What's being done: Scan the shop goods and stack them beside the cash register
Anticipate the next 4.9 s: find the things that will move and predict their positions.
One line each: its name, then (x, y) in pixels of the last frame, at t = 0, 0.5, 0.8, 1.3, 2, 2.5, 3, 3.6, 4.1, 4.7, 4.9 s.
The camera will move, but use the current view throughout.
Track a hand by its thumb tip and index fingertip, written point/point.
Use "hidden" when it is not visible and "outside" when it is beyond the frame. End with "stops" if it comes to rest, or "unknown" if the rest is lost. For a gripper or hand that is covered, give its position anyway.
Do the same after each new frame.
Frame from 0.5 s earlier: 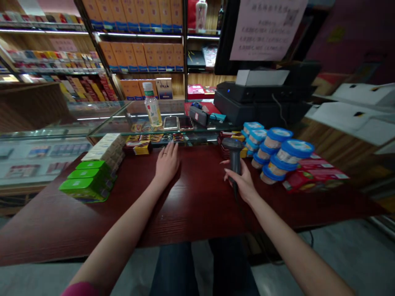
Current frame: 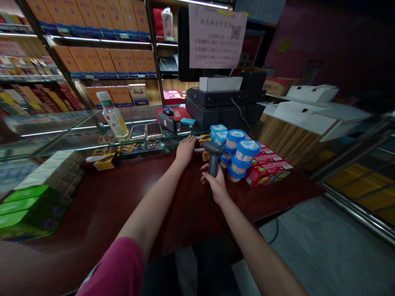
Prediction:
black handheld barcode scanner: (214, 160) (193, 168) (160, 169) (147, 173) (147, 172) (149, 171) (150, 170) (211, 165) (217, 162) (146, 171) (138, 174)
maroon and yellow snack packet: (200, 138) (160, 158) (142, 162) (138, 162) (103, 158) (100, 158) stops
maroon and yellow snack packet: hidden hidden hidden hidden hidden hidden hidden hidden (200, 154) (118, 171) (109, 164)
left hand: (193, 145)/(198, 137) (151, 163)/(152, 160) (132, 166)/(135, 164) (128, 166)/(131, 163) (94, 169)/(99, 163) (95, 172)/(97, 160) (104, 174)/(98, 160) (181, 169)/(187, 154) (190, 159)/(193, 154) (126, 167)/(130, 165) (118, 165)/(122, 163)
right hand: (202, 172)/(207, 166) (188, 180)/(192, 179) (156, 184)/(162, 182) (142, 187)/(149, 182) (142, 185)/(151, 183) (144, 184)/(152, 183) (146, 180)/(153, 181) (205, 175)/(209, 166) (212, 171)/(215, 162) (147, 184)/(147, 174) (138, 185)/(139, 177)

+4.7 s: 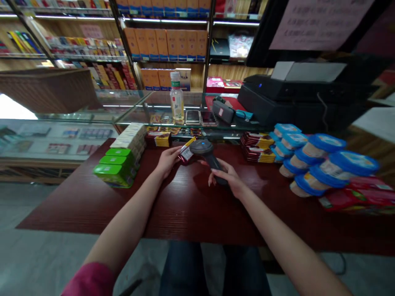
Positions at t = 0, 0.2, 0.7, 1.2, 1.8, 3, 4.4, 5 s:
black handheld barcode scanner: (209, 158) (200, 158) (200, 157) (208, 154) (205, 154) (292, 169) (202, 158) (205, 158)
maroon and yellow snack packet: (187, 151) (184, 144) (183, 148) (165, 135) (159, 134) (159, 132) (159, 132) hidden
maroon and yellow snack packet: hidden hidden hidden hidden hidden (257, 152) (184, 147) (164, 134)
left hand: (183, 149)/(184, 147) (176, 145)/(178, 143) (175, 148)/(179, 144) (155, 143)/(162, 137) (166, 148)/(166, 135) (248, 155)/(252, 150) (177, 148)/(180, 143) (158, 142)/(163, 136)
right hand: (212, 171)/(208, 160) (201, 169)/(198, 161) (201, 169)/(198, 162) (208, 163)/(204, 159) (206, 163)/(202, 161) (280, 176)/(284, 173) (199, 169)/(201, 167) (201, 167)/(203, 165)

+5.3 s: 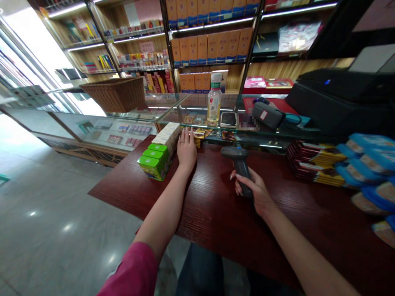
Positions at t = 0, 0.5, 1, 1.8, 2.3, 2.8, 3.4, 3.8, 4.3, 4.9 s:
black handheld barcode scanner: (239, 164) (240, 165) (306, 174) (378, 193) (265, 177) (237, 165) (240, 165) (246, 164) (244, 164) (279, 166)
maroon and yellow snack packet: hidden hidden hidden (305, 168) (213, 145) (216, 144) (203, 133) (197, 133) (192, 131) (195, 130)
left hand: (193, 144)/(193, 132) (198, 148)/(198, 135) (234, 158)/(242, 142) (291, 172)/(300, 167) (210, 148)/(210, 145) (211, 147)/(211, 145) (195, 143)/(199, 135) (188, 142)/(191, 133) (195, 146)/(198, 133) (200, 149)/(203, 132)
right hand: (235, 174)/(235, 172) (235, 174)/(235, 173) (293, 188)/(303, 173) (354, 202)/(366, 192) (262, 190)/(261, 184) (234, 177)/(235, 175) (236, 175)/(237, 173) (242, 171)/(242, 172) (240, 171)/(240, 172) (265, 174)/(271, 166)

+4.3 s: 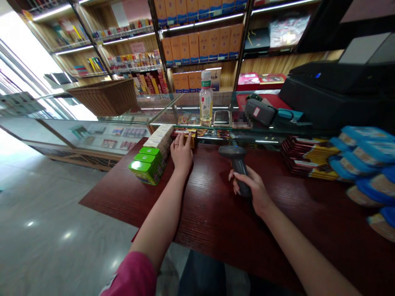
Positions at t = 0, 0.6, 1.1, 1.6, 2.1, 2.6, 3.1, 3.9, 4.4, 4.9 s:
black handheld barcode scanner: (238, 164) (272, 164) (360, 190) (360, 191) (245, 163) (235, 158) (234, 161) (236, 160) (252, 158) (357, 202)
maroon and yellow snack packet: hidden hidden (312, 166) (276, 152) (212, 144) (212, 144) (210, 144) (187, 132) stops
left hand: (189, 147)/(191, 134) (194, 150)/(195, 132) (293, 173)/(305, 158) (260, 157)/(264, 153) (205, 148)/(206, 147) (206, 147)/(206, 146) (203, 148)/(205, 145) (180, 143)/(181, 130) (186, 146)/(186, 131) (233, 162)/(240, 144)
right hand: (233, 172)/(234, 172) (259, 174)/(264, 164) (341, 195)/(344, 192) (341, 199)/(342, 195) (242, 174)/(242, 170) (228, 172)/(231, 164) (227, 171)/(226, 162) (229, 171)/(231, 167) (243, 168)/(246, 166) (338, 206)/(339, 203)

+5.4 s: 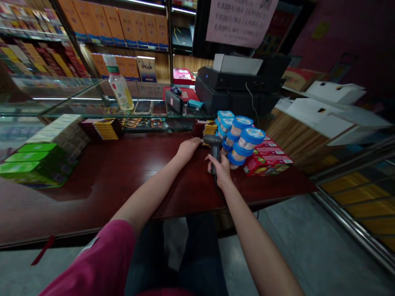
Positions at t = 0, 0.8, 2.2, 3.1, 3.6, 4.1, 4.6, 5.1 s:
black handheld barcode scanner: (215, 150) (145, 145) (148, 145) (156, 141) (204, 145) (215, 144) (205, 147) (152, 140)
maroon and yellow snack packet: (206, 142) (137, 129) (105, 147) (104, 148) (100, 146) stops
maroon and yellow snack packet: hidden hidden hidden hidden hidden (203, 142) (161, 136) (137, 129)
left hand: (196, 145)/(203, 141) (133, 137)/(134, 135) (95, 157)/(103, 150) (116, 153)/(110, 146) (136, 150)/(130, 137) (202, 146)/(205, 140) (154, 140)/(158, 139) (139, 138)/(136, 135)
right hand: (208, 153)/(211, 154) (139, 153)/(147, 153) (140, 152)/(150, 153) (149, 148)/(157, 148) (196, 151)/(202, 148) (209, 148)/(213, 148) (199, 154)/(202, 152) (149, 148)/(155, 147)

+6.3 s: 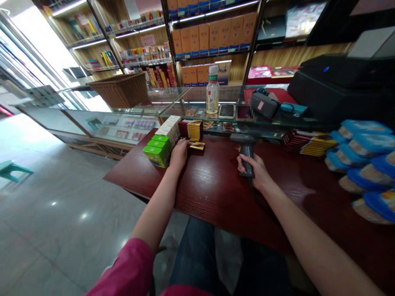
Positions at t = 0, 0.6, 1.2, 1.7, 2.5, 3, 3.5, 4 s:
black handheld barcode scanner: (246, 149) (247, 149) (246, 150) (330, 152) (344, 155) (267, 163) (265, 162) (239, 156)
maroon and yellow snack packet: (196, 146) (189, 144) (187, 142) (188, 141) (188, 141) (188, 141) (188, 141) hidden
maroon and yellow snack packet: hidden hidden hidden hidden (278, 137) (236, 139) (236, 139) (197, 142)
left hand: (187, 146)/(193, 142) (193, 151)/(193, 144) (194, 150)/(193, 140) (240, 155)/(248, 144) (261, 146)/(268, 138) (230, 147)/(230, 142) (231, 147)/(231, 142) (188, 145)/(193, 142)
right hand: (239, 156)/(241, 154) (240, 155)/(242, 153) (241, 155)/(243, 155) (297, 160)/(307, 153) (317, 161)/(330, 157) (261, 172)/(260, 167) (257, 171)/(259, 167) (234, 165)/(238, 165)

